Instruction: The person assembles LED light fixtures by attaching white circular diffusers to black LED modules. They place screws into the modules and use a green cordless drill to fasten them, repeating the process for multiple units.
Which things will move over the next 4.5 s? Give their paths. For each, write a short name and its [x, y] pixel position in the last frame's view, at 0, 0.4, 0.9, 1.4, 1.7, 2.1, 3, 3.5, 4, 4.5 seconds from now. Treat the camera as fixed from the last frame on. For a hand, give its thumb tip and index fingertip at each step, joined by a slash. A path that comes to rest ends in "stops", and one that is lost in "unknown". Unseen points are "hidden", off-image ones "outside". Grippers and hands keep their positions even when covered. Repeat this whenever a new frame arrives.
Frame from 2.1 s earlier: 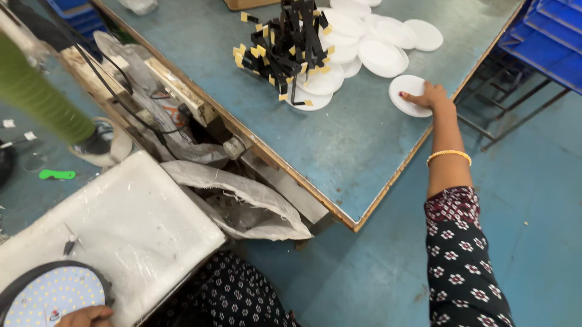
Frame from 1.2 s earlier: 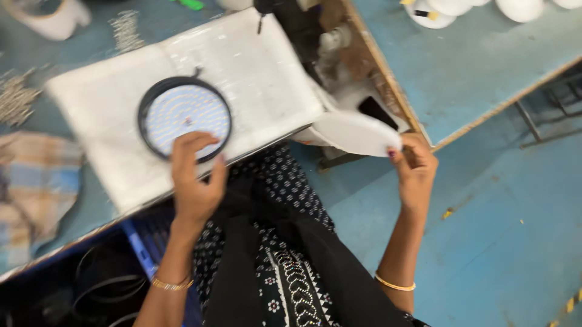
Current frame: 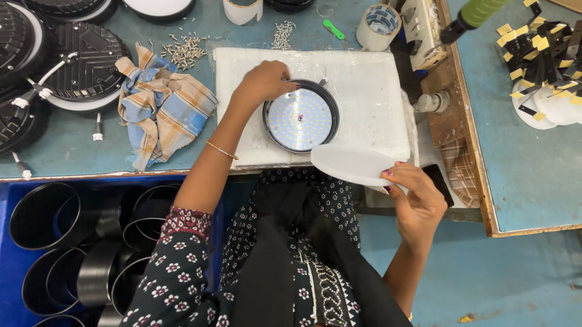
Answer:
white circular diffuser: [355, 164] [361, 159] [343, 166] [326, 158] [328, 154] [337, 135] [338, 150] [315, 139] [294, 128] hidden
black round LED module: [301, 115] [304, 113] [322, 114] [329, 119] [332, 126] [327, 124] [331, 141] [331, 146] [289, 127] [289, 125]
left hand: [297, 92]/[283, 83] [277, 113]/[271, 102] [315, 101]/[329, 79] [328, 111]/[329, 94] [317, 129]/[331, 106] [331, 141]/[344, 104] [336, 156]/[340, 123] [334, 160]/[334, 132] [268, 117]/[269, 106] [285, 133]/[281, 112]
right hand: [390, 184]/[390, 176] [395, 182]/[396, 173] [372, 186]/[372, 178] [356, 175]/[356, 168] [356, 169]/[356, 161] [351, 142]/[357, 127] [338, 146]/[369, 134] [339, 151]/[368, 140] [320, 151]/[318, 133] [299, 23]/[298, 18]

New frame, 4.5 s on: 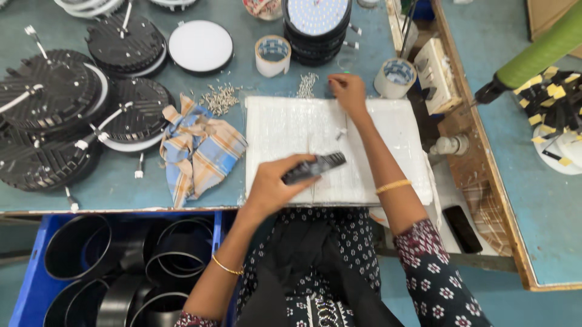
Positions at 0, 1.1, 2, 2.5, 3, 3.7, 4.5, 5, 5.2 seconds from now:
white circular diffuser: hidden hidden hidden hidden hidden hidden hidden [310, 161] [308, 145]
black round LED module: [314, 168] [321, 152] [320, 152] [316, 162] [317, 160] [320, 154] [320, 153] [307, 157] [308, 144]
green electric screwdriver: [538, 56] [538, 56] [538, 56] [538, 56] [487, 65] [386, 83] [395, 91] [447, 94] [464, 79]
small silver screw: hidden [335, 151] [333, 155] [329, 165] [326, 161] [330, 156] hidden hidden hidden
left hand: [314, 181]/[310, 159] [327, 162]/[326, 142] [329, 162]/[328, 145] [323, 172]/[323, 154] [321, 171]/[321, 152] [325, 168]/[324, 148] [328, 164]/[326, 145] [293, 156]/[290, 137] [267, 144]/[281, 133]
right hand: [326, 76]/[325, 72] [340, 153]/[335, 150] [338, 156]/[340, 154] [346, 157]/[343, 154] unknown

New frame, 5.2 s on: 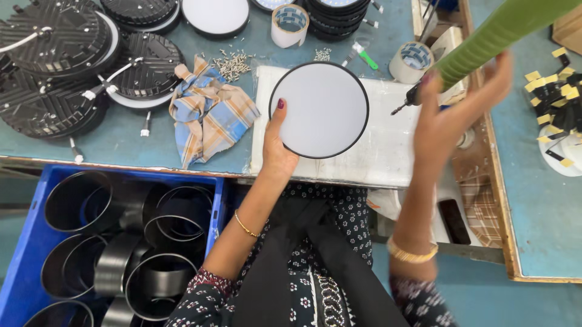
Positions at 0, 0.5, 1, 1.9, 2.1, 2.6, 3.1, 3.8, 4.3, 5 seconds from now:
white circular diffuser: [319, 111] [322, 131] hidden hidden hidden hidden hidden hidden hidden hidden
black round LED module: [319, 110] [326, 123] [327, 149] [326, 142] [328, 140] [335, 143] [343, 143] [344, 138] [349, 141] [352, 139]
green electric screwdriver: [486, 44] [449, 53] [449, 53] [449, 53] [449, 53] [449, 53] [449, 53] [449, 53] [473, 39] [446, 63]
left hand: [280, 105]/[294, 97] [320, 137]/[297, 96] [330, 161]/[319, 138] [325, 154]/[316, 136] [328, 154]/[320, 135] [342, 154]/[330, 135] [352, 152]/[342, 132] stops
right hand: [426, 81]/[486, 59] [348, 143]/[353, 120] [326, 66]/[327, 64] [326, 63]/[331, 63] [341, 93]/[336, 89] [362, 141]/[356, 134] [360, 147]/[357, 146] [355, 141]/[359, 139] [529, 20]/[519, 20] [458, 38]/[473, 33]

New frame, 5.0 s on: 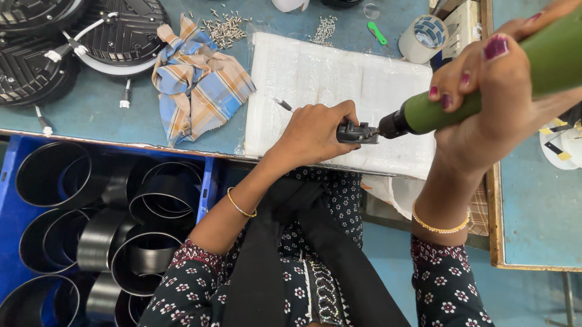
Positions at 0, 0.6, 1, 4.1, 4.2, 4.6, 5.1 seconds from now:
black round LED module: [356, 134] [352, 132] [348, 129] outside stops
green electric screwdriver: [496, 84] [485, 81] [489, 89] [526, 45] stops
black round LED module: hidden hidden hidden hidden [319, 32] [341, 129] [333, 122]
right hand: [503, 44]/[520, 38] [472, 57]/[504, 41] [461, 78]/[494, 49] [383, 142]/[383, 140] [386, 143]/[386, 142] [395, 159]/[395, 157] [388, 296]/[380, 261]

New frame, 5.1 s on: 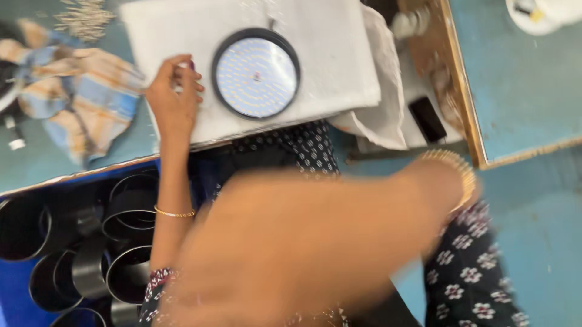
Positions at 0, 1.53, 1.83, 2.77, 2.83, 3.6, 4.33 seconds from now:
black round LED module: [256, 74] [256, 74] [256, 74] [256, 74] [256, 74] [248, 70] [225, 77]
white circular diffuser: hidden outside outside [218, 124] [211, 123] [259, 125] [241, 130]
left hand: [189, 67]/[189, 59] [206, 43]/[210, 43] [199, 46]/[204, 45] [201, 137]/[209, 124] [194, 138]/[198, 123] [219, 45]/[227, 36] [207, 92]/[204, 45]
right hand: [268, 246]/[246, 214] outside outside [241, 128]/[245, 102] [243, 126]/[245, 102] [298, 140]/[293, 135] [282, 135]/[281, 126]

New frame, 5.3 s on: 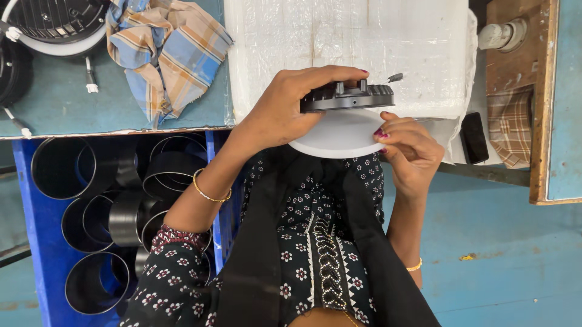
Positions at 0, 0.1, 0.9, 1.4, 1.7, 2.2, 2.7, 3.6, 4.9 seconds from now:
black round LED module: [346, 97] [346, 98] [345, 98] [348, 117] [336, 104] [298, 90] [317, 103] [329, 107] [340, 110]
white circular diffuser: [338, 134] [338, 133] [345, 113] [353, 132] [332, 119] [299, 100] hidden hidden hidden
small silver screw: hidden hidden hidden hidden hidden hidden hidden [345, 100] [351, 117]
left hand: [329, 107]/[362, 74] [330, 107]/[364, 76] [349, 130]/[362, 85] [348, 139]/[352, 95] [335, 121]/[326, 90] [265, 90]/[260, 68] [318, 122]/[314, 94] [334, 121]/[335, 90] [344, 130]/[344, 101]
right hand: [380, 144]/[384, 136] [378, 142]/[382, 134] [361, 115]/[385, 105] [361, 123]/[388, 125] [353, 125]/[384, 99] [331, 121]/[334, 93] outside [355, 99]/[351, 94] outside

